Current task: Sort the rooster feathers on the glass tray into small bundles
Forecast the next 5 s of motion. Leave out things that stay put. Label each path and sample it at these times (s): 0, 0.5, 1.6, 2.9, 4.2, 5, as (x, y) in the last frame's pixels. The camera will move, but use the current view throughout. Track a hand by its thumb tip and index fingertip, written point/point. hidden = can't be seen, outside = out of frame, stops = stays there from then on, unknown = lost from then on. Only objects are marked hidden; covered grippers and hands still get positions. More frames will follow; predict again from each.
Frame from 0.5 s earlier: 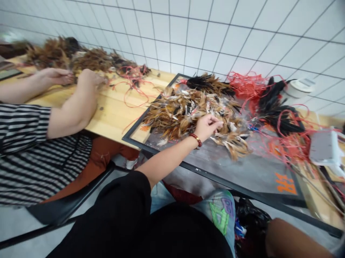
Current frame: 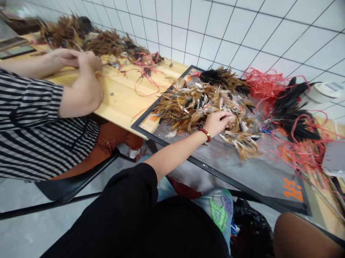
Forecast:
small bundle of brown feathers: hidden (228, 120) (244, 125) (237, 127) (240, 129) (226, 117)
left hand: (232, 117)/(234, 117) (233, 118)/(233, 120) (254, 118)/(251, 117) (249, 118)/(244, 121) (252, 120)/(250, 123) (228, 103)/(230, 110)

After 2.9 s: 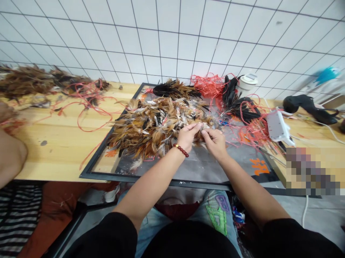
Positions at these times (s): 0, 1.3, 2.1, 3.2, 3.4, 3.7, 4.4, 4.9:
small bundle of brown feathers: (198, 133) (200, 134) (186, 127) (198, 135) (201, 133) (200, 132) (204, 140) (203, 139)
left hand: (203, 123)/(202, 125) (205, 124)/(207, 126) (182, 114)/(185, 121) (199, 121)/(203, 124) (202, 122)/(204, 126) (201, 123)/(202, 129) (212, 131)/(209, 139) (210, 131)/(207, 140)
right hand: (201, 131)/(199, 136) (203, 130)/(203, 137) (207, 149)/(210, 148) (200, 134)/(204, 136) (200, 134)/(203, 136) (209, 128)/(207, 127) (209, 131)/(207, 133) (208, 133)/(205, 134)

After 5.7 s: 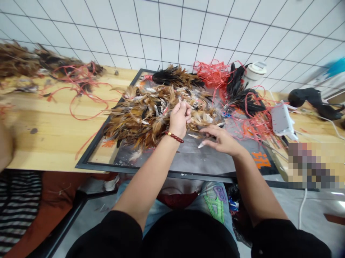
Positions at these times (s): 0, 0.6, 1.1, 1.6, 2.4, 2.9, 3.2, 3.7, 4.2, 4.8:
small bundle of brown feathers: (183, 111) (198, 122) (200, 124) (188, 115) (207, 126) (179, 110) (182, 110) (199, 128) (195, 124) (205, 127)
white-tipped feather: (202, 144) (202, 144) (202, 144) (209, 129) hidden hidden hidden hidden hidden hidden
left hand: (186, 97)/(188, 107) (202, 108)/(203, 116) (203, 108)/(203, 117) (192, 102)/(193, 111) (213, 119)/(212, 123) (180, 92)/(183, 101) (182, 93)/(185, 102) (204, 116)/(203, 122) (200, 109)/(199, 116) (207, 115)/(206, 123)
right hand: (201, 141)/(198, 134) (213, 121)/(213, 123) (206, 125)/(207, 128) (206, 129)/(208, 131) (210, 122)/(218, 124) (205, 127)/(208, 127) (212, 122)/(215, 127) (235, 116)/(233, 119) (207, 132)/(208, 134) (213, 121)/(215, 124)

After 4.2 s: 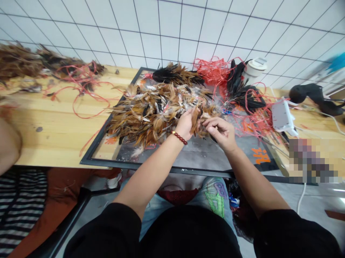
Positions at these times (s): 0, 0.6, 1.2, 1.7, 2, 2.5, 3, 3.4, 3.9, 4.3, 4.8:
small bundle of brown feathers: (195, 120) (205, 123) (204, 125) (203, 126) (205, 126) (208, 127) (207, 128) (196, 120) (205, 131) stops
left hand: (200, 106)/(199, 113) (207, 112)/(206, 119) unknown
right hand: (207, 128)/(208, 131) (213, 117)/(215, 121) (210, 118)/(213, 121) (205, 122)/(209, 126) (204, 123)/(209, 126) (213, 117)/(214, 118) (212, 121)/(213, 123) (252, 103)/(246, 110) (212, 121)/(211, 122) (213, 122)/(206, 114) (212, 122)/(207, 116)

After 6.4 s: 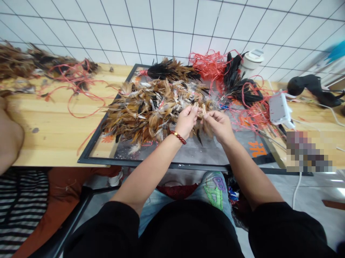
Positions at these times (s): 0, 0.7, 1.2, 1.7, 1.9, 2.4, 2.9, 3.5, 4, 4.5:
small bundle of brown feathers: (197, 117) (171, 102) (178, 106) (178, 106) (181, 105) (187, 109) (190, 112) (198, 119) (201, 118) (199, 125)
left hand: (199, 106)/(200, 112) (166, 84)/(172, 88) (181, 93)/(181, 101) (181, 96)/(182, 103) (182, 92)/(184, 100) (190, 97)/(191, 104) (195, 101)/(196, 107) (204, 109)/(202, 118) (206, 112)/(205, 120) (209, 113)/(208, 122)
right hand: (203, 115)/(204, 120) (209, 119)/(209, 118) (213, 109)/(213, 113) (205, 119)/(216, 105) (194, 121)/(198, 119) (232, 106)/(229, 104) (235, 102)/(237, 107) (203, 114)/(198, 112) (211, 106)/(207, 106) (206, 112)/(203, 115)

